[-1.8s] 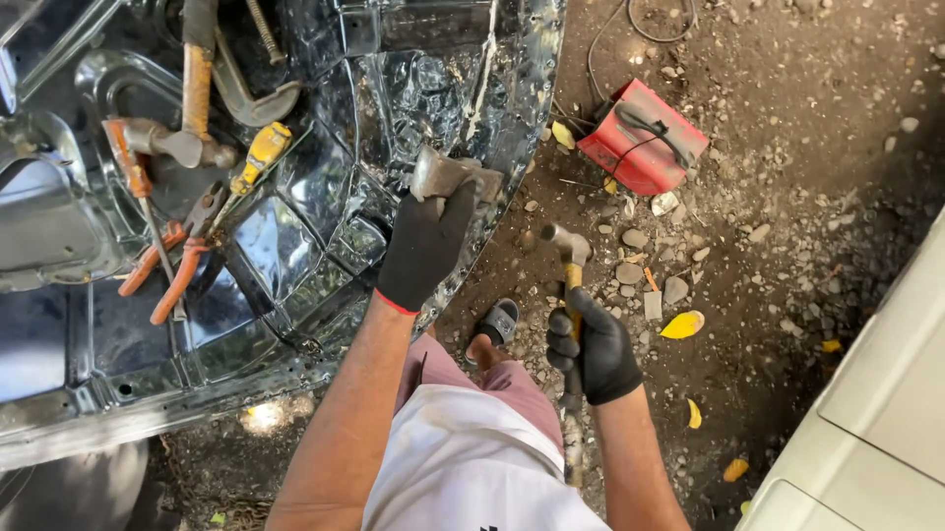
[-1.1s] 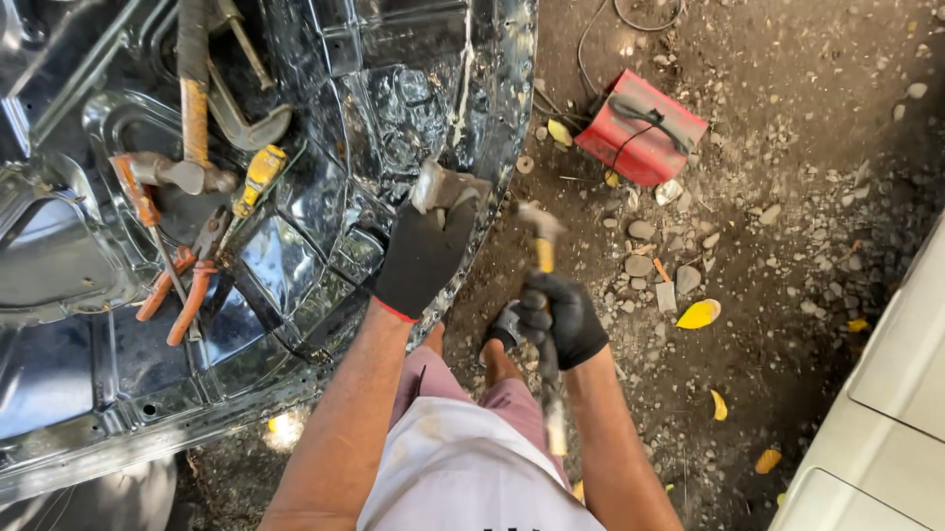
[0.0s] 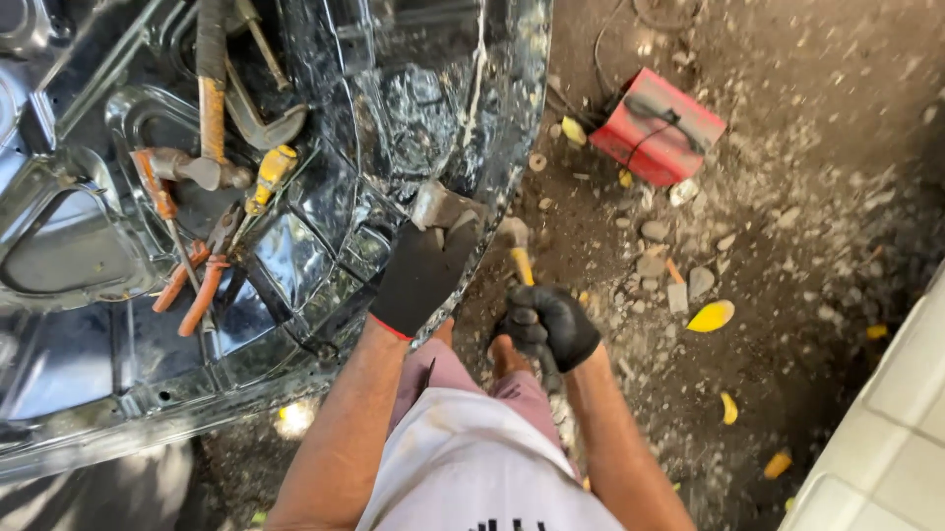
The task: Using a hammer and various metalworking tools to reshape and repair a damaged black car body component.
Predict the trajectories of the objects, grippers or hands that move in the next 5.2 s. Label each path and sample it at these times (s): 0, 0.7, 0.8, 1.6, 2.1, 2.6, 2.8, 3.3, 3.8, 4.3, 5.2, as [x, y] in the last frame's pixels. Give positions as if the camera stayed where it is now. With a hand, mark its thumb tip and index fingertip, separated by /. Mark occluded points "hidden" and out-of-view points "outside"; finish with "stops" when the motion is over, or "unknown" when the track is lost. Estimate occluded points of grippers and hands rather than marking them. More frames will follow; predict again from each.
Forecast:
yellow-handled hammer with wrapped grip: [529, 289] [524, 315] [533, 322] [524, 341] [510, 347] [568, 379] [526, 375] [520, 377] [509, 359] [498, 376] [492, 386]
steel dolly block: [447, 208] [441, 230] [441, 244] [432, 252] [418, 268] [387, 299] [413, 265] [430, 253] [434, 259] [419, 276] [416, 283]
left hand: [468, 230]/[462, 230] [452, 260]/[456, 251] [453, 259]/[457, 248] [445, 272]/[445, 265] [430, 287]/[435, 276] [404, 305]/[408, 294] [423, 287]/[432, 272] [438, 280]/[441, 274] [448, 281]/[442, 284] [436, 293]/[429, 295] [423, 310]/[422, 307]
right hand: [524, 295]/[526, 301] [521, 305]/[527, 312] [521, 314]/[521, 317] [510, 319]/[516, 324] [502, 338]/[499, 340] [564, 345]/[557, 352] [524, 348]/[513, 352] [521, 348]/[505, 346] [501, 338]/[507, 349] [492, 359]/[496, 370] [486, 361]/[490, 367]

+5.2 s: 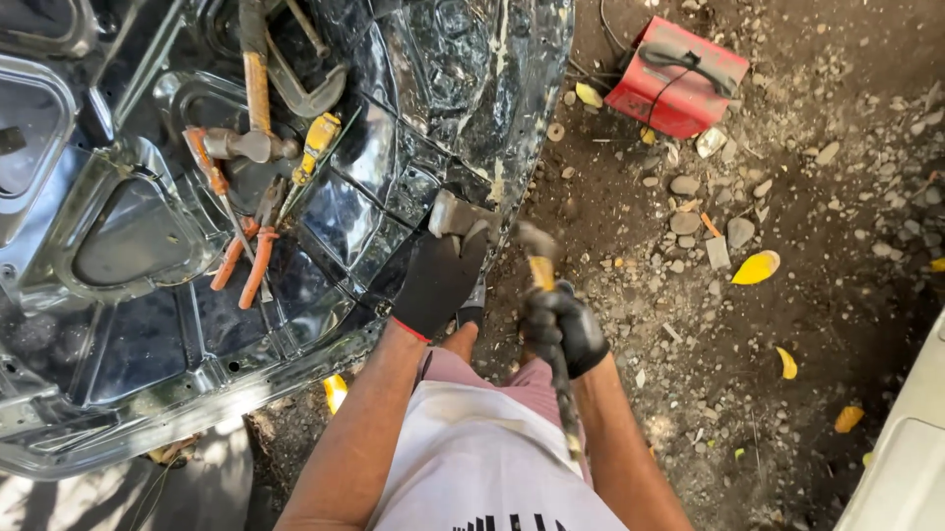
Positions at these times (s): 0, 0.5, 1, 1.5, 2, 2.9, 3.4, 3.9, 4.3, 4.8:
yellow-handled hammer with wrapped grip: [551, 317] [560, 309] [543, 324] [542, 344] [576, 383] [555, 397] [521, 382] [488, 393] [479, 397] [492, 394]
steel dolly block: [464, 218] [459, 221] [457, 245] [446, 258] [374, 273] [427, 280] [435, 276] [436, 284] [422, 282] [424, 291]
left hand: [474, 244]/[472, 242] [469, 251]/[470, 241] [465, 272]/[469, 262] [458, 280]/[462, 271] [391, 283]/[394, 272] [440, 301]/[440, 288] [448, 302]/[446, 287] [443, 304]/[441, 296] [426, 308]/[430, 298] [429, 316]/[428, 310]
right hand: [541, 293]/[547, 298] [546, 294]/[549, 297] [536, 313]/[533, 309] [528, 329]/[527, 328] [564, 355]/[561, 360] [551, 358]/[537, 364] [510, 352]/[518, 368] [491, 361]/[492, 372] [479, 370]/[472, 377] [494, 367]/[487, 371]

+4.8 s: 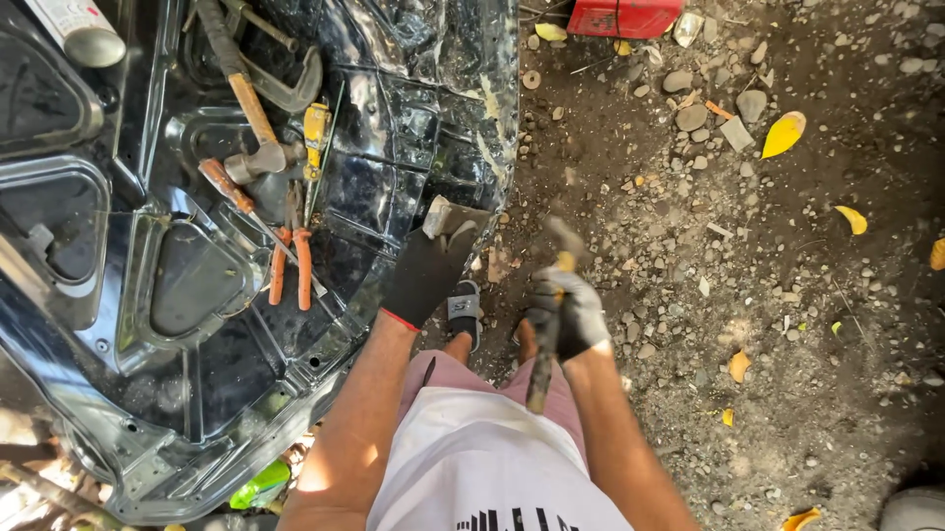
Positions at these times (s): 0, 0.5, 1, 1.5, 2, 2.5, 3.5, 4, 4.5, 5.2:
yellow-handled hammer with wrapped grip: [555, 299] [531, 308] [534, 316] [524, 322] [521, 333] [528, 341] [501, 357] [539, 372] [487, 370] [508, 403]
steel dolly block: [456, 221] [447, 216] [448, 225] [457, 221] [437, 237] [437, 240] [417, 262] [419, 276] [413, 276] [394, 302]
left hand: [469, 242]/[466, 239] [460, 242]/[460, 238] [459, 243]/[463, 236] [464, 240]/[461, 232] [447, 261]/[448, 256] [444, 266]/[445, 257] [431, 277]/[431, 271] [424, 293]/[429, 284] [421, 298]/[420, 293] [405, 313]/[412, 303]
right hand: [548, 274]/[543, 280] [525, 288]/[530, 300] [521, 286]/[520, 293] [514, 297]/[506, 298] [512, 309]/[507, 313] [516, 318]/[520, 324] [493, 334]/[492, 338] [533, 337]/[533, 344] [479, 344]/[480, 350] [496, 374]/[486, 365]

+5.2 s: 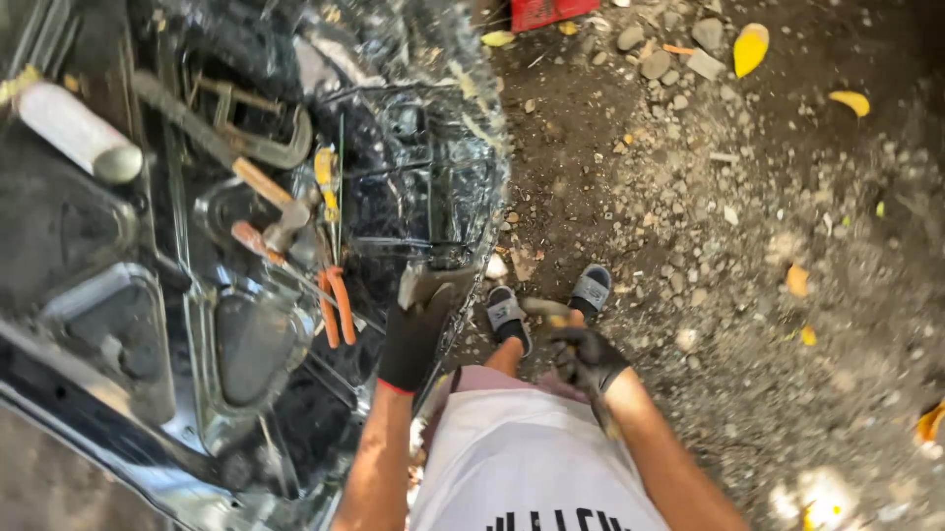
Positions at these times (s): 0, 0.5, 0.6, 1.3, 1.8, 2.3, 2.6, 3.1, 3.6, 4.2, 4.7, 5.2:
yellow-handled hammer with wrapped grip: [576, 354] [602, 343] [591, 353] [573, 371] [553, 384] [532, 395] [547, 398] [557, 409] [548, 403] [542, 405] [511, 423] [521, 419]
steel dolly block: [436, 285] [434, 307] [432, 298] [446, 285] [442, 288] [445, 309] [438, 310] [404, 354] [416, 327] stops
left hand: [449, 291]/[452, 281] [438, 306]/[436, 287] [436, 300]/[434, 284] [457, 291]/[454, 267] [453, 300]/[453, 281] [455, 313]/[457, 293] [450, 320]/[453, 304] [416, 357]/[416, 340] [425, 333]/[423, 304] [425, 340]/[426, 312] [435, 343]/[434, 311] [430, 332]/[432, 313]
right hand: [555, 331]/[542, 326] [588, 318]/[586, 323] [577, 328]/[576, 334] [568, 340]/[558, 348] [537, 364]/[528, 362] [519, 368]/[528, 381] [530, 379]/[533, 390] [544, 388]/[543, 394] [541, 381]/[535, 388] [537, 383]/[534, 392] [524, 388]/[494, 403] [509, 390]/[506, 398]

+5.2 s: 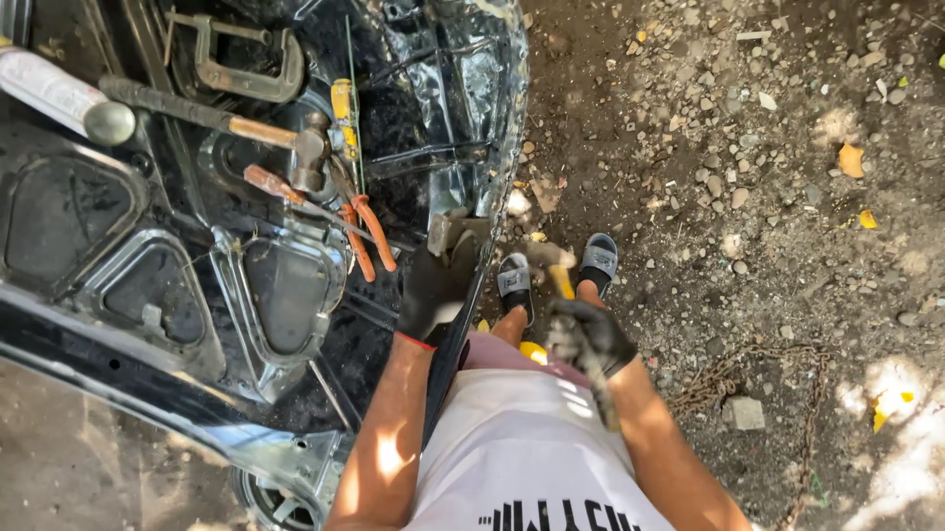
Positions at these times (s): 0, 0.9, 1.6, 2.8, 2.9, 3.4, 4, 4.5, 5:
yellow-handled hammer with wrapped grip: [579, 322] [577, 325] [569, 332] [579, 287] [586, 282] [593, 297] [677, 296] [751, 259] outside
steel dolly block: [458, 235] [458, 243] [459, 249] [476, 194] [480, 187] [474, 192] [446, 231] [420, 306] [545, 300]
left hand: [469, 235]/[468, 216] [473, 249]/[472, 229] [470, 256]/[465, 238] [490, 192]/[484, 175] [491, 188]/[486, 171] [488, 193]/[483, 174] [453, 231]/[459, 220] [434, 301]/[438, 282] [549, 288]/[545, 280]
right hand: [561, 295]/[558, 303] [562, 309]/[567, 317] [570, 300]/[562, 328] [574, 261]/[571, 267] [584, 255]/[579, 260] [583, 270]/[580, 279] [668, 277]/[660, 286] [726, 232]/[723, 245] [704, 30]/[689, 36]

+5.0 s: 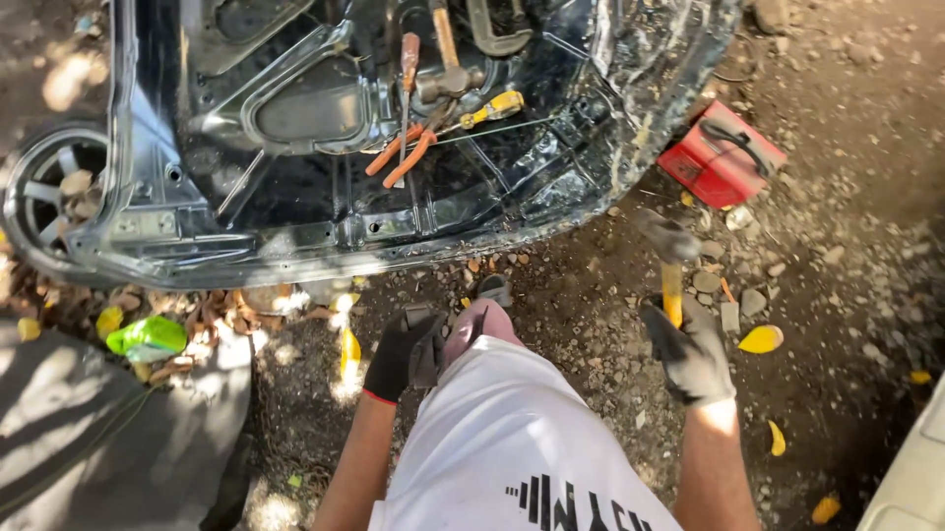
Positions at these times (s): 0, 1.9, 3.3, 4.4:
yellow-handled hammer with wrapped grip: [672, 288] outside stops
steel dolly block: [424, 324] hidden hidden [569, 289]
metal clamp pliers: hidden outside hidden [577, 214]
left hand: [435, 323]/[439, 317] [650, 264]/[638, 262] [665, 296]/[665, 288] [587, 285]/[572, 282]
right hand: [657, 323]/[650, 317] outside outside [602, 200]/[579, 215]

